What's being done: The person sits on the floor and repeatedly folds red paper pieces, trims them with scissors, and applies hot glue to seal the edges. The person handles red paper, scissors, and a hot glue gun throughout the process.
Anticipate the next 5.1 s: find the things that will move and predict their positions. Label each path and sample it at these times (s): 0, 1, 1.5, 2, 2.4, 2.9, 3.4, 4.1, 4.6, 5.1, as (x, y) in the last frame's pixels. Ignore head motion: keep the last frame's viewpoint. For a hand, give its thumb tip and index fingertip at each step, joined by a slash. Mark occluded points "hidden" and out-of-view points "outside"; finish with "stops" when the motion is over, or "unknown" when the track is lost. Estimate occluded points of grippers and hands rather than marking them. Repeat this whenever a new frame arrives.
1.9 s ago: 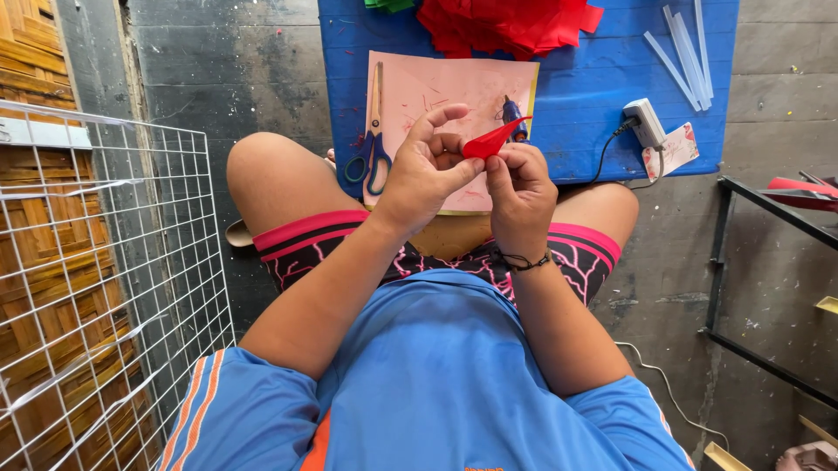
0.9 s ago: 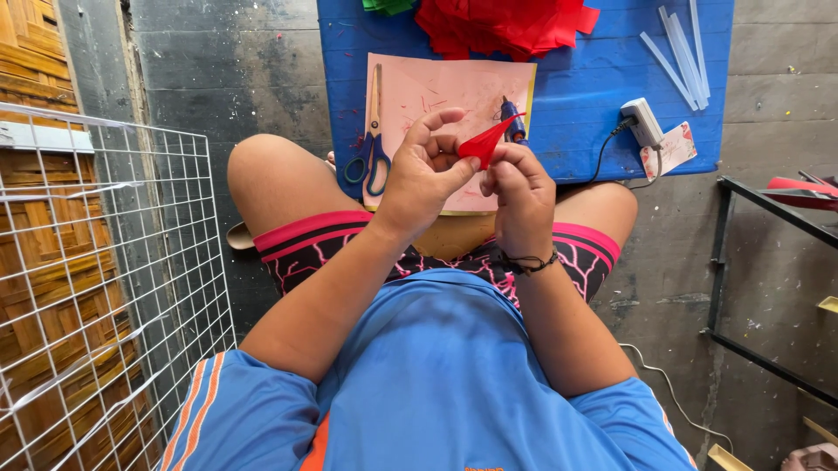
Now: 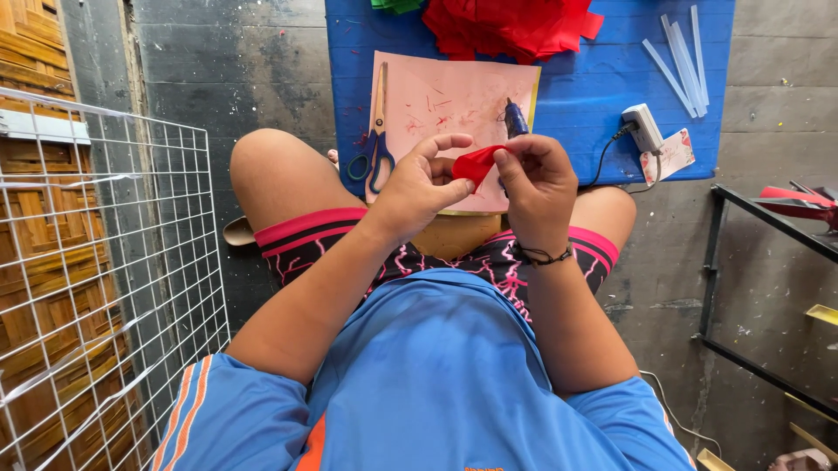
folded red paper piece: (474, 164) (465, 163) (461, 164) (468, 162) (470, 166) (462, 194) (472, 172) (468, 173) (418, 170) (342, 145)
blue-handled scissors: (378, 135) (378, 135) (378, 135) (378, 135) (378, 135) (378, 135) (378, 135) (378, 135) (378, 135) (371, 109)
left hand: (474, 186)/(471, 138) (468, 182)/(459, 129) (463, 182)/(457, 131) (471, 179)/(463, 130) (481, 183)/(469, 139) (494, 180)/(484, 176) (465, 194)/(462, 194) (474, 193)/(468, 196) (426, 177)/(427, 169) (352, 136)/(353, 136)
right hand: (496, 152)/(507, 147) (490, 179)/(476, 165) (492, 164)/(489, 140) (478, 171)/(480, 172) (476, 177)/(484, 185) (470, 186)/(489, 200) (479, 182)/(485, 190) (499, 161)/(490, 177) (450, 133)/(439, 128) (355, 144)/(371, 156)

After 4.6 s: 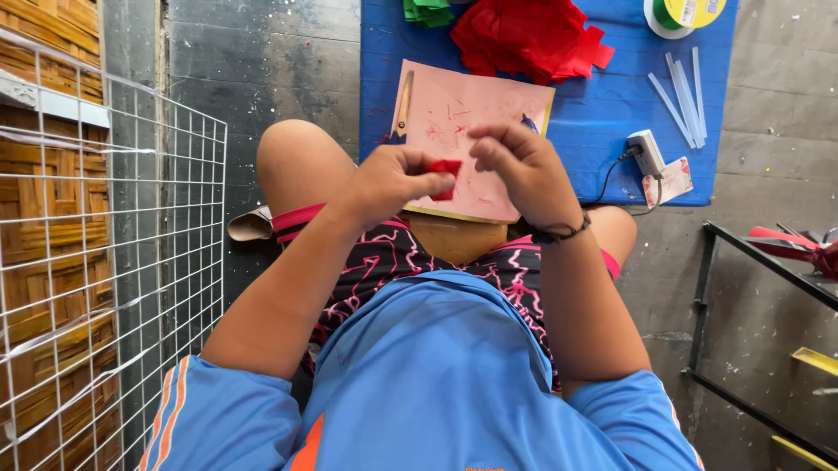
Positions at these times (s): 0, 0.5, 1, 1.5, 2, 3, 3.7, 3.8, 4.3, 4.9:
folded red paper piece: (444, 175) (376, 146) (368, 136) (415, 137) (432, 146) (439, 150) (435, 156) (435, 157) (435, 153) (431, 149)
blue-handled scissors: (401, 126) (397, 121) (403, 129) (441, 182) (453, 185) (455, 181) (452, 182) (451, 181) (454, 177) (453, 192)
left hand: (452, 183)/(452, 176) (388, 138)/(387, 139) (372, 127)/(374, 132) (424, 133)/(421, 133) (443, 146)/(439, 143) (450, 146)/(447, 147) (445, 151)/(442, 154) (446, 151)/(442, 153) (444, 152)/(442, 152) (438, 150)/(434, 148)
right hand: (477, 144)/(466, 139) (379, 151)/(392, 164) (395, 158)/(402, 142) (456, 262)/(431, 189) (461, 263)/(445, 189) (450, 252)/(451, 184) (440, 241)/(435, 180) (440, 239)/(436, 180) (438, 231)/(439, 185) (446, 265)/(432, 206)

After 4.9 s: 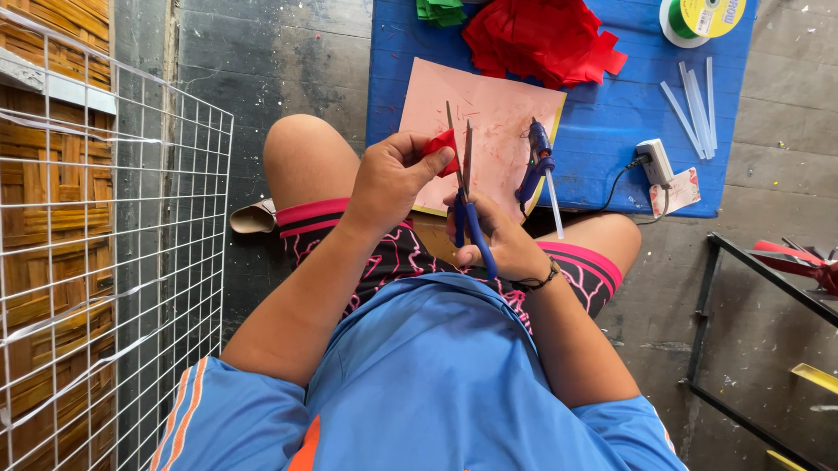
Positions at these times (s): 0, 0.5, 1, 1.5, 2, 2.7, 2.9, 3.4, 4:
folded red paper piece: (444, 149) (445, 152) (443, 152) (444, 152) (440, 156) (442, 155) (436, 153) (353, 148) (365, 158)
blue-handled scissors: (463, 194) (462, 191) (458, 193) (458, 193) (462, 193) (468, 182) (457, 185) (424, 195) (415, 145)
left hand: (451, 150)/(446, 149) (451, 153)/(444, 152) (450, 153)/(443, 151) (450, 155)/(443, 151) (448, 156)/(443, 158) (451, 156)/(446, 156) (446, 156)/(441, 156) (359, 146)/(355, 153) (371, 157)/(370, 157)
right hand: (454, 267)/(441, 207) (445, 252)/(447, 198) (448, 266)/(439, 207) (444, 260)/(441, 202) (448, 266)/(440, 207) (448, 240)/(448, 191) (444, 237)/(448, 202) (408, 244)/(416, 205) (420, 185)/(431, 155)

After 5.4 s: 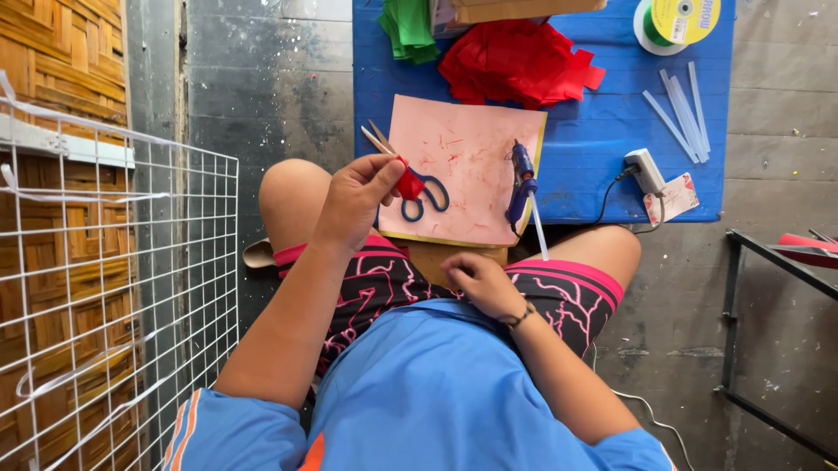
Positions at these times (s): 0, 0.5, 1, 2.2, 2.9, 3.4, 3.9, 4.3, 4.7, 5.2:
rectangular red paper piece: hidden hidden hidden (505, 54) (453, 180) (455, 187) (462, 190) (468, 190) stops
dark blue hot glue gun: (522, 174) (522, 174) (522, 174) (522, 174) (522, 174) (535, 175) (561, 179) (510, 195) (501, 187) (502, 183)
left hand: (402, 163)/(404, 162) outside unknown
right hand: (452, 269)/(443, 267) (627, 337)/(627, 327) (611, 457)/(605, 445) (591, 424)/(592, 428) (645, 338)/(652, 329) (536, 216)/(565, 179) (545, 194)/(539, 190) (505, 215)/(502, 219) (497, 205)/(498, 216) (495, 201)/(499, 218)

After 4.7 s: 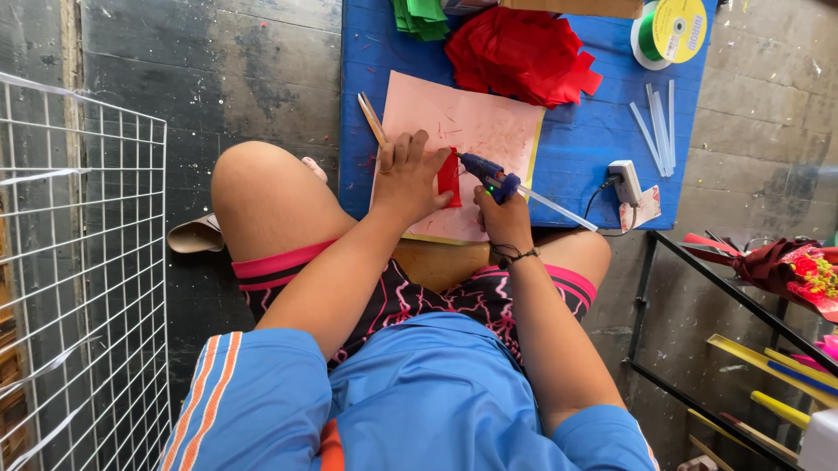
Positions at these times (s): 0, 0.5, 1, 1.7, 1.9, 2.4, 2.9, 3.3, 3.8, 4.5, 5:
dark blue hot glue gun: (490, 175) (491, 171) (491, 171) (492, 171) (492, 172) (491, 176) (492, 180) (493, 186) (493, 191) (493, 200) (494, 208)
right hand: (478, 192)/(477, 203) (477, 188)/(478, 206) (478, 183)/(481, 201) (480, 184)/(485, 200) (480, 183)/(485, 197) (477, 188)/(489, 195) (478, 191)/(490, 201) (479, 196)/(492, 204) (479, 202)/(495, 209) (481, 212)/(497, 222) (486, 218)/(499, 232)

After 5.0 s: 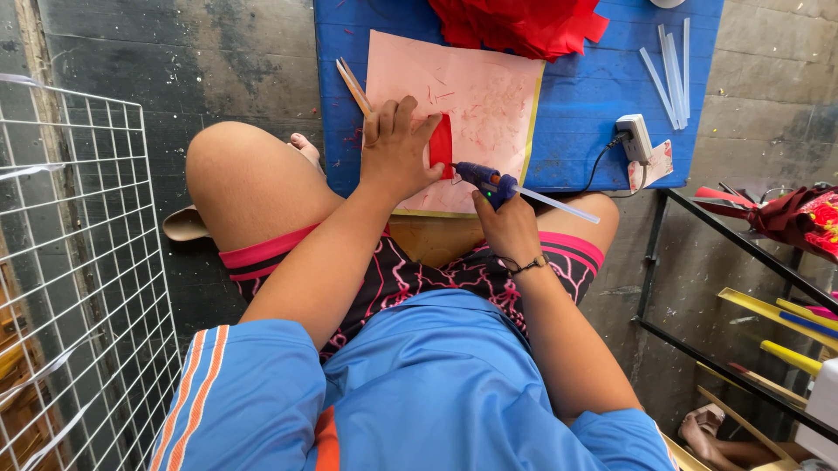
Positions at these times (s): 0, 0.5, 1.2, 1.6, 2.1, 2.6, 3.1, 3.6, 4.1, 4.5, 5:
rectangular red paper piece: (441, 145) (441, 148) (438, 146) (438, 150) (442, 172) (434, 190) (425, 175) (420, 179) stops
dark blue hot glue gun: (486, 181) (486, 189) (543, 171) (520, 149) (515, 158) stops
left hand: (439, 166)/(436, 118) (439, 167)/(436, 119) (436, 152)/(428, 115) (435, 143)/(433, 136) (443, 162)/(448, 138) (439, 180)/(448, 162) (419, 163)/(419, 156) (413, 172)/(423, 167) (412, 168)/(423, 168) (411, 168)/(422, 167) (419, 165)/(430, 171)
right hand: (478, 191)/(493, 205) (477, 201)/(495, 212) (525, 185)/(528, 193) (506, 161)/(519, 170) (496, 227)/(513, 226) (454, 180)/(454, 179) (445, 167)/(444, 170) (441, 179)/(436, 174) (440, 187)/(435, 180) stops

